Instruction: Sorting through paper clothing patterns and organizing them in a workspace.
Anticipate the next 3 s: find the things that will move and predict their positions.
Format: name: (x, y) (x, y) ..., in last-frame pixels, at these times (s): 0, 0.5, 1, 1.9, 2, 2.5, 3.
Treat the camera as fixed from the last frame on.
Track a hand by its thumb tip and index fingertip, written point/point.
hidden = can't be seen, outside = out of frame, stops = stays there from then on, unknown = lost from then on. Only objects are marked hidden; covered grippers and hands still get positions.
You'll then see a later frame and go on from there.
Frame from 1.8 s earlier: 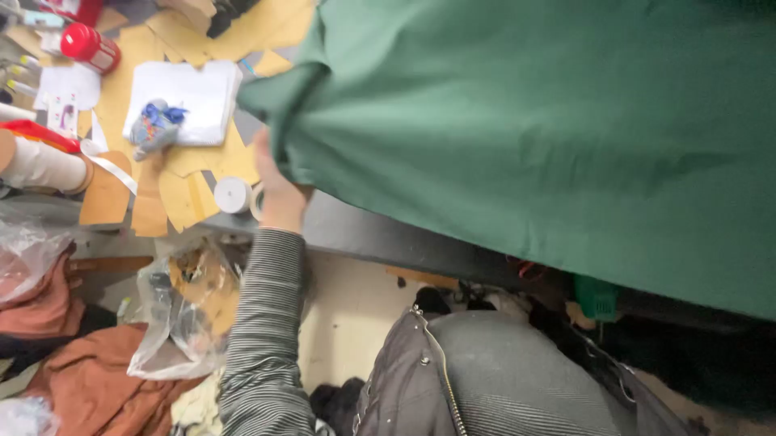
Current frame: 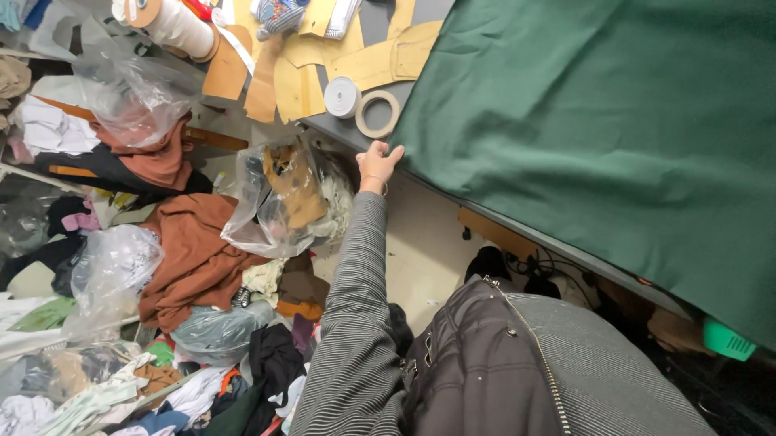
dark green fabric: (606, 133) (596, 132) (682, 95) (621, 72) stops
red-handled scissors and blue pen: hidden hidden (672, 235) (591, 190) (521, 159) (379, 44) outside
green electric fabric cutter: (727, 339) (727, 339) (727, 339) (725, 282) (689, 285) (425, 141) (378, 72)
left hand: (399, 148)/(382, 143) (399, 136)/(388, 127) (569, 118)/(573, 109) (573, 205)/(571, 200) (508, 182)/(508, 176) (390, 77)/(384, 71) (337, 4)/outside

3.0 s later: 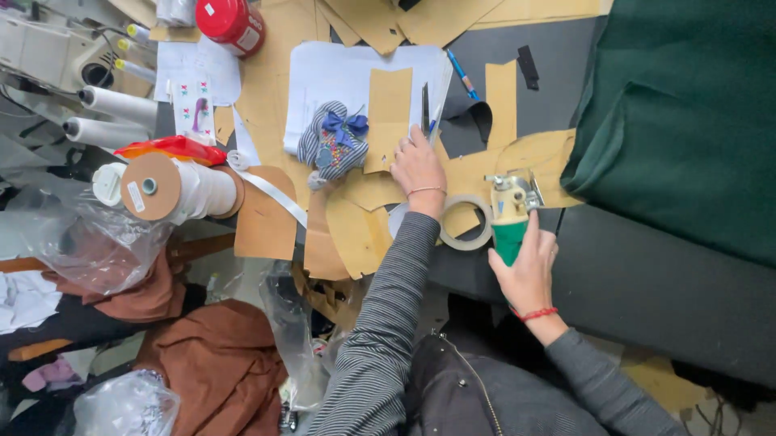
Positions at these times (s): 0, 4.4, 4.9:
dark green fabric: (685, 127) outside outside
red-handled scissors and blue pen: (424, 131) (423, 152) (423, 152)
left hand: (425, 147)/(417, 132) (593, 294)/(578, 285) outside

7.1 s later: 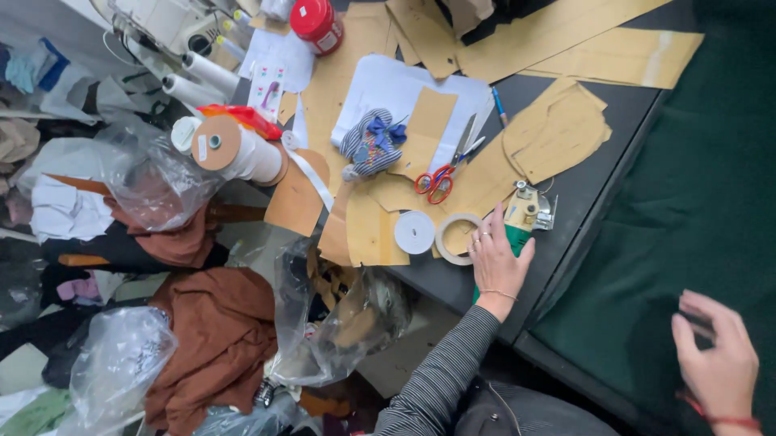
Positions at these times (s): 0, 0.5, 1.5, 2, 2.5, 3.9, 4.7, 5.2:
left hand: (533, 241)/(499, 203) (746, 411)/(715, 409) outside outside outside outside outside outside
right hand: (677, 316)/(686, 302) outside outside outside outside outside outside outside

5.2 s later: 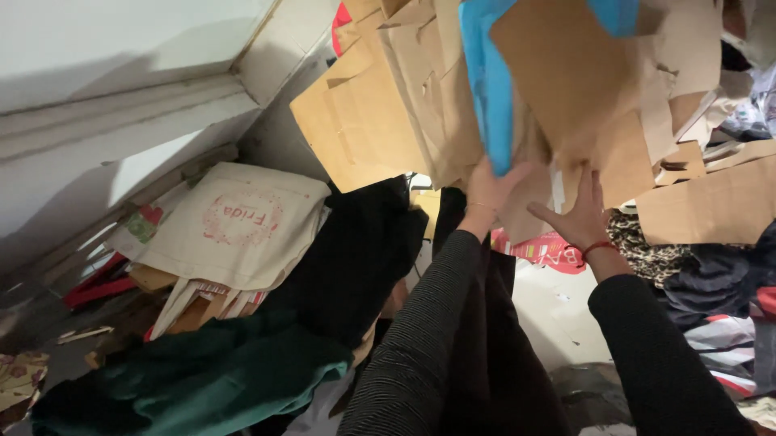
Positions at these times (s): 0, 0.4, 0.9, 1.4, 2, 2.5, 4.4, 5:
long brown paper pattern piece: (570, 85) (574, 85) (581, 84) (589, 84) (617, 65) (593, 70) hidden hidden
stack of brown paper patterns with blue fabric: (533, 109) (639, 83) (614, 89) (554, 82) (587, 86) (557, 87) (596, 98) (566, 79)
left hand: (529, 166)/(510, 157) (630, 176)/(614, 163) (465, 164)/(446, 149) (528, 159)/(525, 139) (448, 157)/(436, 140) (524, 178)/(479, 127) (600, 202)/(565, 120) (536, 209)/(489, 169)
right hand: (534, 210)/(592, 161) (583, 173)/(649, 129) (598, 132)/(634, 95) (518, 173)/(534, 115) (564, 149)/(573, 112) (541, 151)/(550, 112) unknown

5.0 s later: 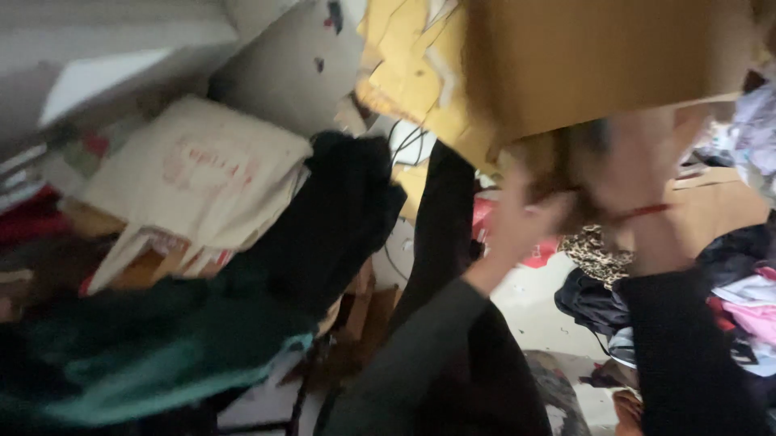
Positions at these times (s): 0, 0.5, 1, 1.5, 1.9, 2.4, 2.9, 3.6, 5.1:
stack of brown paper patterns with blue fabric: (594, 73) (518, 111) (546, 112) outside stops
red printed tote bag: (497, 230) (497, 230) (497, 230) (497, 230) (497, 230) (497, 230) (497, 230) (497, 230) (504, 385)
left hand: (558, 201)/(516, 152) (461, 178)/(450, 162) (446, 152)/(419, 145) (410, 210)/(404, 207) (506, 381)/(510, 376) outside outside (525, 384)/(526, 391) outside
right hand: (554, 159)/(550, 129) (499, 206)/(501, 174) (533, 244)/(530, 228) (526, 320)/(523, 311) (552, 394)/(545, 382) (531, 425)/(527, 414) (532, 430)/(530, 422) (540, 306)/(538, 301) outside

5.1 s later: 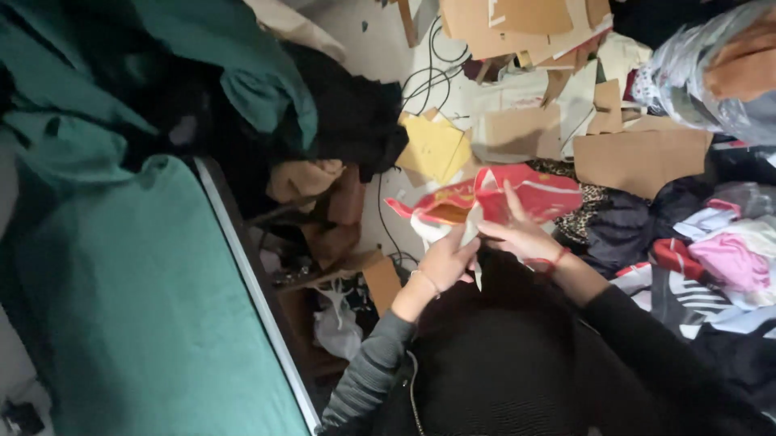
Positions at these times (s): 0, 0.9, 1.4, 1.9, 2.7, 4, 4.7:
red printed tote bag: (491, 203) (463, 201) (479, 190) (426, 197) (477, 199) (630, 183) (613, 189)
left hand: (475, 242)/(473, 240) (415, 239)/(419, 239) (374, 243)/(383, 224) (407, 270)/(417, 217) (442, 237)/(444, 194) (487, 261)/(491, 244) (502, 255)/(510, 254)
right hand: (488, 223)/(504, 179) (474, 218)/(468, 215) (607, 214)/(614, 219) (513, 209)/(510, 159) (539, 207)/(547, 217) (648, 207)/(661, 197) (583, 205)/(585, 202)

